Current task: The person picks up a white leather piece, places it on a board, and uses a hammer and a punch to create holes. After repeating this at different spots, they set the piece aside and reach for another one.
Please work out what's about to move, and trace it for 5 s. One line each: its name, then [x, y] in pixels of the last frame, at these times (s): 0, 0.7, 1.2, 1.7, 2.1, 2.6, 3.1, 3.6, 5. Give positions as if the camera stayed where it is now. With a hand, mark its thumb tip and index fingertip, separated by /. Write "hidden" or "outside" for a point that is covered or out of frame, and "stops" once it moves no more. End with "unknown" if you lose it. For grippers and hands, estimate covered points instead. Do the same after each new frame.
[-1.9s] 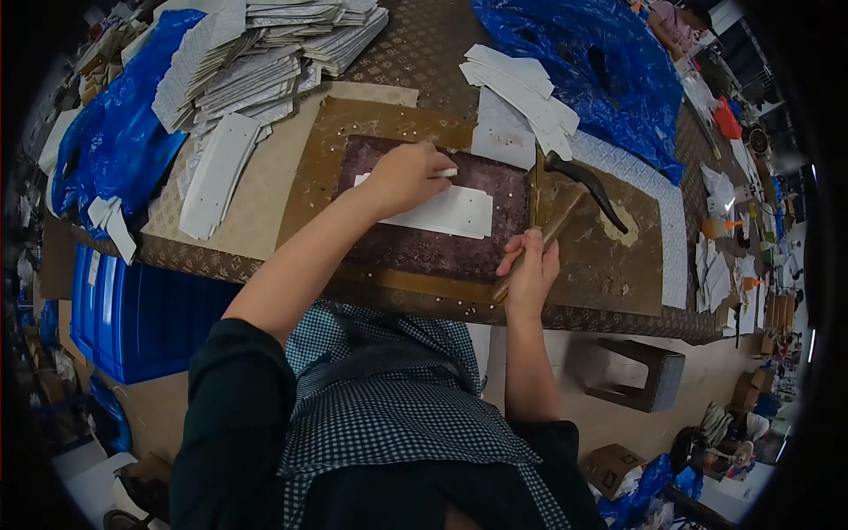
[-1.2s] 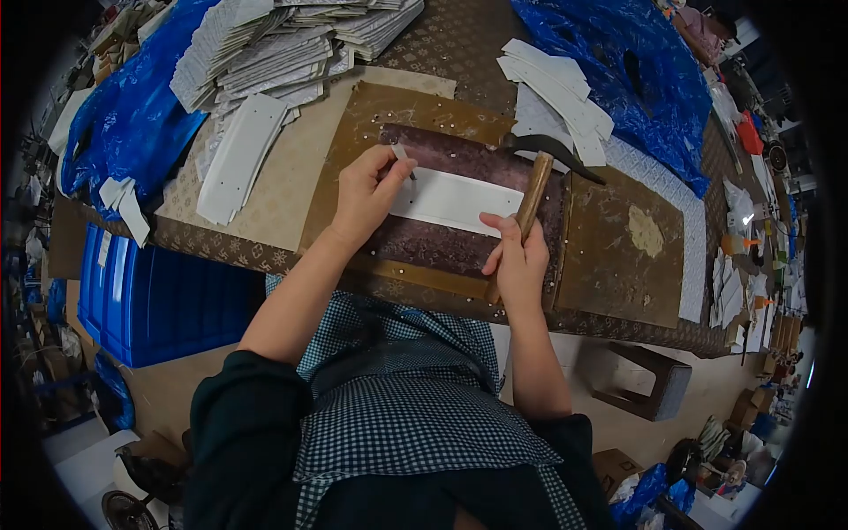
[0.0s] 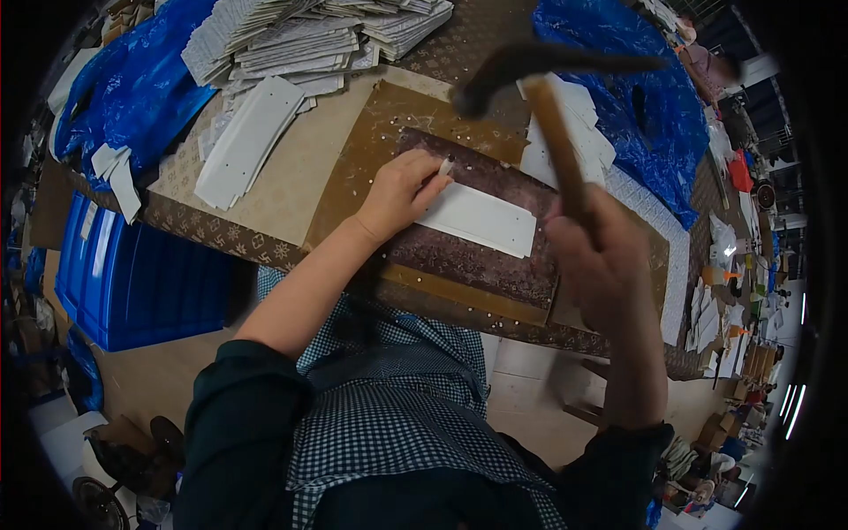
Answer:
wooden-handled hammer: [556, 139] [526, 189] [521, 194] [520, 194] [758, 214] [764, 243] [579, 223] [575, 227] [759, 267]
small hole punch: [444, 170] [443, 168] [424, 182] [431, 190] [438, 191] [438, 193] [437, 189] [520, 190] [537, 204]
left hand: [447, 179]/[441, 171] [446, 182]/[444, 173] [426, 192]/[425, 183] [433, 206]/[432, 194] [437, 206]/[433, 197] [435, 206]/[433, 196] [436, 207]/[437, 195] [523, 204]/[522, 195] [533, 219]/[529, 210]
right hand: [554, 221]/[558, 220] [507, 215]/[498, 222] [503, 215]/[492, 225] [497, 220]/[490, 230] [682, 253]/[647, 221] [660, 278]/[629, 261] [557, 242]/[546, 243] [556, 244]/[545, 245] [731, 296]/[710, 284]

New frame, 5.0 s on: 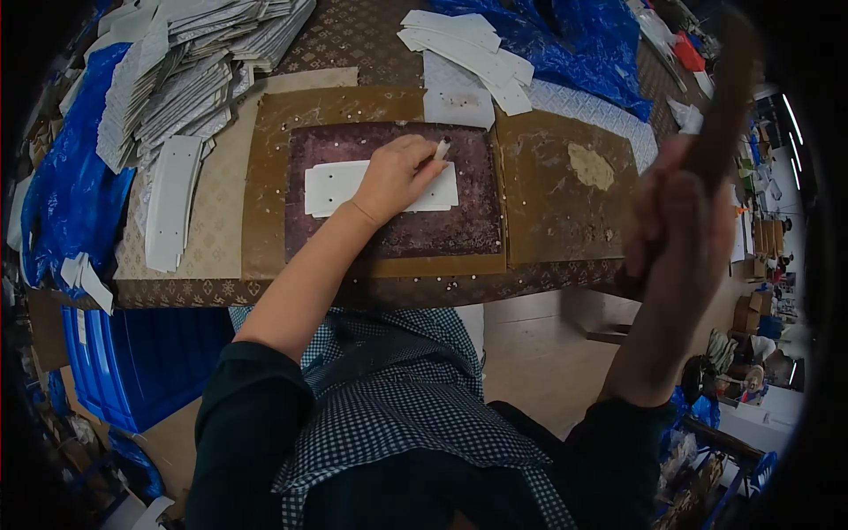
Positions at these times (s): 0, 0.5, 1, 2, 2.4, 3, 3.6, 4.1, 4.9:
wooden-handled hammer: [722, 119] [516, 158] [501, 160] [504, 161] [523, 189] [530, 198] [499, 157] [519, 163] [534, 170]
small hole punch: [441, 150] [442, 151] [428, 164] [445, 175] [445, 178] [445, 177] [409, 157] [335, 167] [291, 93]
white leather piece: [382, 187] [382, 187] [382, 187] [382, 187] [382, 187] [382, 187] [382, 187] [384, 185] [178, 204]
left hand: [443, 167]/[435, 159] [445, 165]/[439, 154] [432, 179]/[431, 168] [442, 191]/[442, 181] [444, 190]/[443, 181] [443, 192]/[438, 182] [424, 166]/[416, 163] [349, 195]/[339, 161] [302, 97]/[293, 82]
right hand: [691, 174]/[655, 167] [501, 191]/[492, 198] [482, 186]/[473, 188] [491, 202]/[491, 206] [531, 244]/[539, 232] [533, 249]/[533, 253] [480, 183]/[470, 190] [497, 185]/[485, 191] [505, 189]/[493, 189]

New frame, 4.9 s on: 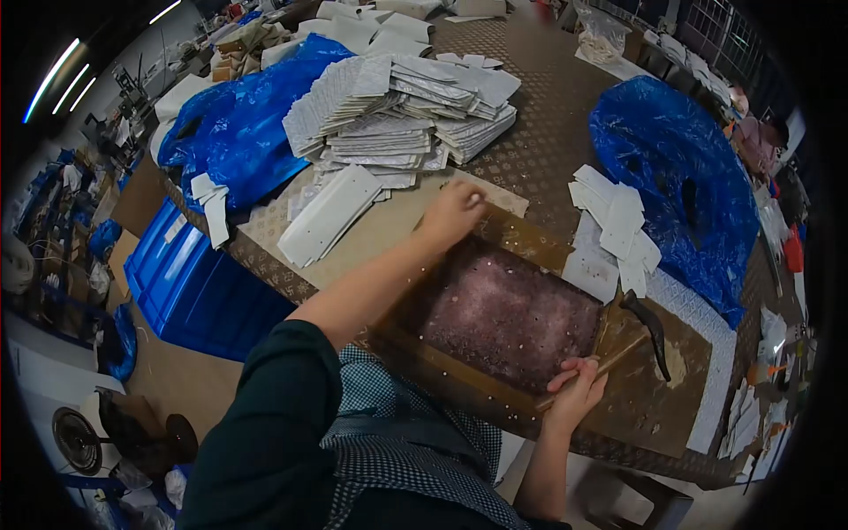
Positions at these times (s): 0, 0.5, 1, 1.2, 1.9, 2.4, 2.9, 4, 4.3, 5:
wooden-handled hammer: [623, 352] [623, 347] [621, 347] [620, 344] [618, 343] [619, 343] [613, 344] [613, 353] [613, 356] [581, 319]
small hole punch: [474, 199] hidden hidden hidden hidden hidden hidden hidden hidden [451, 267]
stack of white leather pieces: [379, 142] [379, 142] [392, 136] [389, 136] [390, 136] [384, 135] [395, 248] stops
white leather piece: hidden hidden hidden hidden hidden hidden hidden [533, 316] [514, 323] [512, 312]
left hand: [481, 208]/[479, 190] [387, 171]/[398, 129] [388, 146]/[394, 121] [392, 160]/[397, 130] [384, 150]/[399, 115] [380, 157]/[389, 121] [384, 225]/[375, 197] [489, 328]/[527, 289] [481, 322]/[501, 275] [457, 279]/[468, 260]
right hand: [595, 360]/[586, 355] [592, 356]/[584, 352] [592, 356]/[584, 353] [592, 355]/[584, 353] [589, 354]/[582, 351] [590, 351]/[582, 350] [587, 351]/[582, 348] [577, 342]/[568, 346] [588, 349]/[579, 354] [556, 337]/[550, 337]

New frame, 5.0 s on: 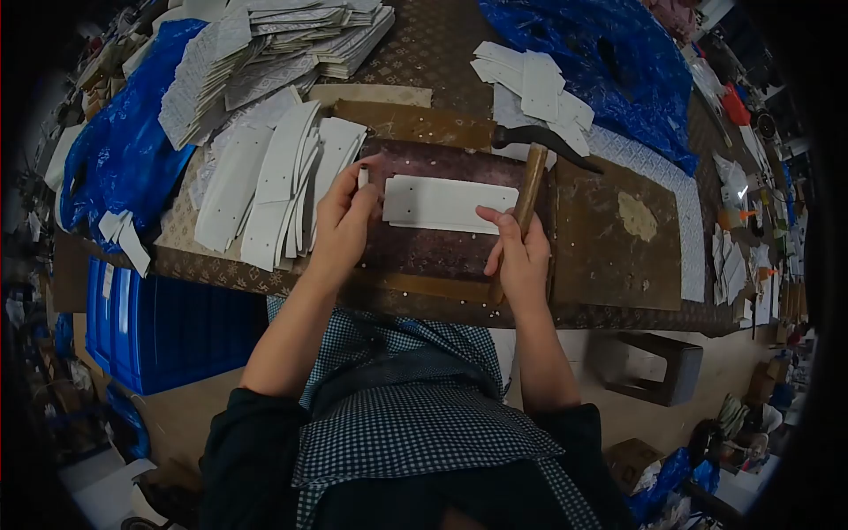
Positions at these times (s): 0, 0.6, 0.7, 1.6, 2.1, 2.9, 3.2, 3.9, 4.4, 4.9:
wooden-handled hammer: [529, 188] [520, 188] [520, 188] [464, 162] [477, 169] [502, 172] [498, 169] [497, 169] [637, 113] [600, 116]
small hole punch: [363, 179] [397, 164] [403, 163] [413, 169] [414, 169] [408, 153] [381, 175] [398, 189] [410, 191] [411, 192]
left hand: [374, 188]/[380, 165] [404, 173]/[402, 165] [411, 172]/[409, 164] [418, 179]/[414, 170] [417, 181]/[411, 175] [418, 173]/[394, 169] [391, 187]/[388, 184] [407, 204]/[406, 195] stops
right hand: [508, 214]/[501, 218] [497, 211]/[492, 218] [498, 211]/[492, 218] [474, 212]/[496, 206] [497, 209]/[506, 207] [483, 189]/[478, 192] [479, 194]/[474, 202] [480, 193]/[473, 204] [535, 216]/[534, 209] [513, 216]/[514, 211]

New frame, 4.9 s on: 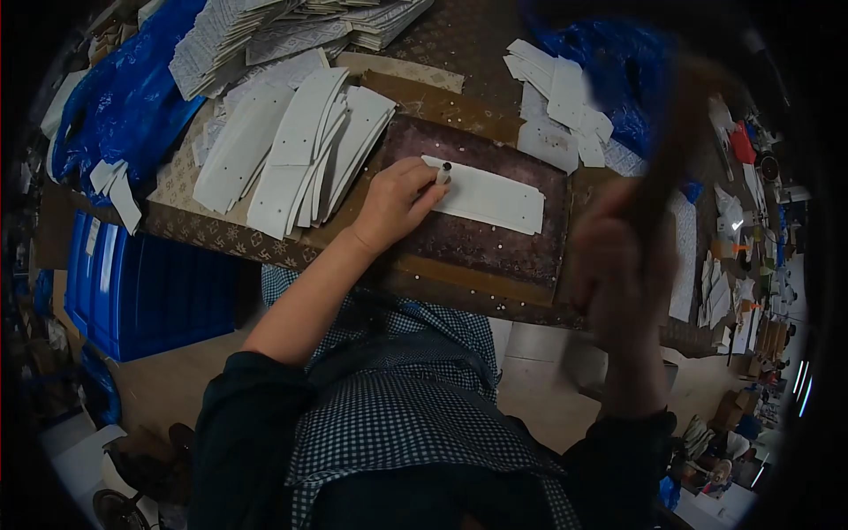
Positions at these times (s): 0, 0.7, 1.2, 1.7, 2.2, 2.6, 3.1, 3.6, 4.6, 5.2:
wooden-handled hammer: [669, 152] [572, 201] [578, 204] [588, 200] [617, 211] [613, 211] [581, 207] [583, 206] [757, 267] [754, 283]
small hole punch: [443, 175] [429, 161] [529, 171] [542, 180] [544, 182] [542, 183] [541, 180] [529, 193] [544, 206] [543, 206]
left hand: [441, 189]/[441, 179] [441, 172]/[425, 174] [531, 183]/[528, 175] [542, 190]/[539, 182] [540, 190]/[541, 183] [540, 192]/[540, 184] [538, 192]/[534, 181] [529, 207]/[532, 199] [539, 218]/[540, 209] [539, 217]/[536, 207]
right hand: [585, 222]/[574, 215] [554, 217]/[544, 221] [559, 221]/[549, 223] [567, 226]/[561, 228] [613, 254]/[613, 261] [626, 243]/[618, 252] [564, 222]/[554, 222] [565, 221]/[555, 223] [714, 284]/[701, 272] [719, 302]/[703, 282]

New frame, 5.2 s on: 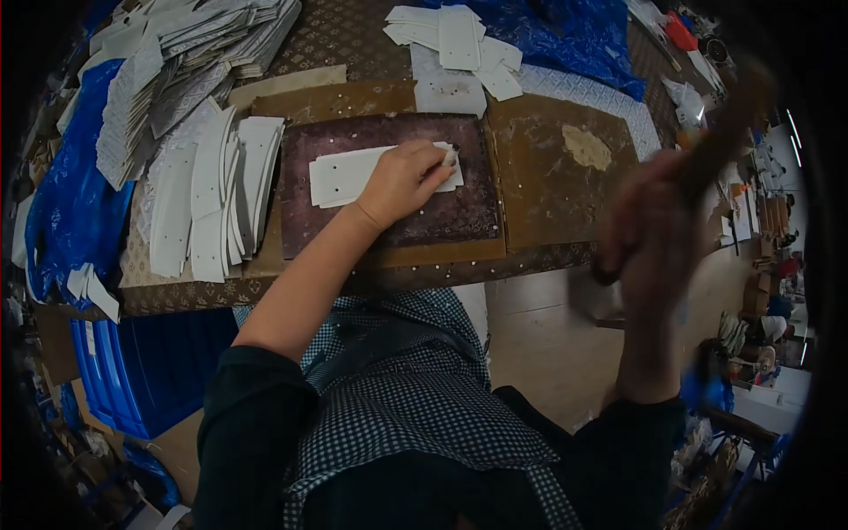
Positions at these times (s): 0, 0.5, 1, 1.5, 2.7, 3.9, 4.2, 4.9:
wooden-handled hammer: [716, 146] [501, 135] [510, 147] [530, 157] [533, 158] [431, 144] [431, 144] [402, 44]
small hole punch: [449, 158] [448, 157] [372, 152] [371, 122] [195, 158] [310, 154] [318, 152] [328, 150]
white leather piece: [384, 175] [384, 175] [396, 171] [396, 141] [162, 218] stops
white leather piece: hidden hidden hidden hidden [212, 147] [367, 178] stops
left hand: [450, 171]/[443, 162] [442, 172]/[446, 157] [376, 169]/[375, 141] [382, 135]/[367, 136] [222, 162]/[195, 144] [315, 159]/[315, 158] [323, 157]/[322, 155] [333, 161]/[330, 153]
right hand: [672, 189]/[641, 170] [485, 164]/[477, 170] [488, 171]/[479, 176] [504, 175]/[496, 175] [505, 173]/[493, 176] [412, 173]/[413, 180] [413, 173]/[413, 181] [390, 131]/[402, 137]

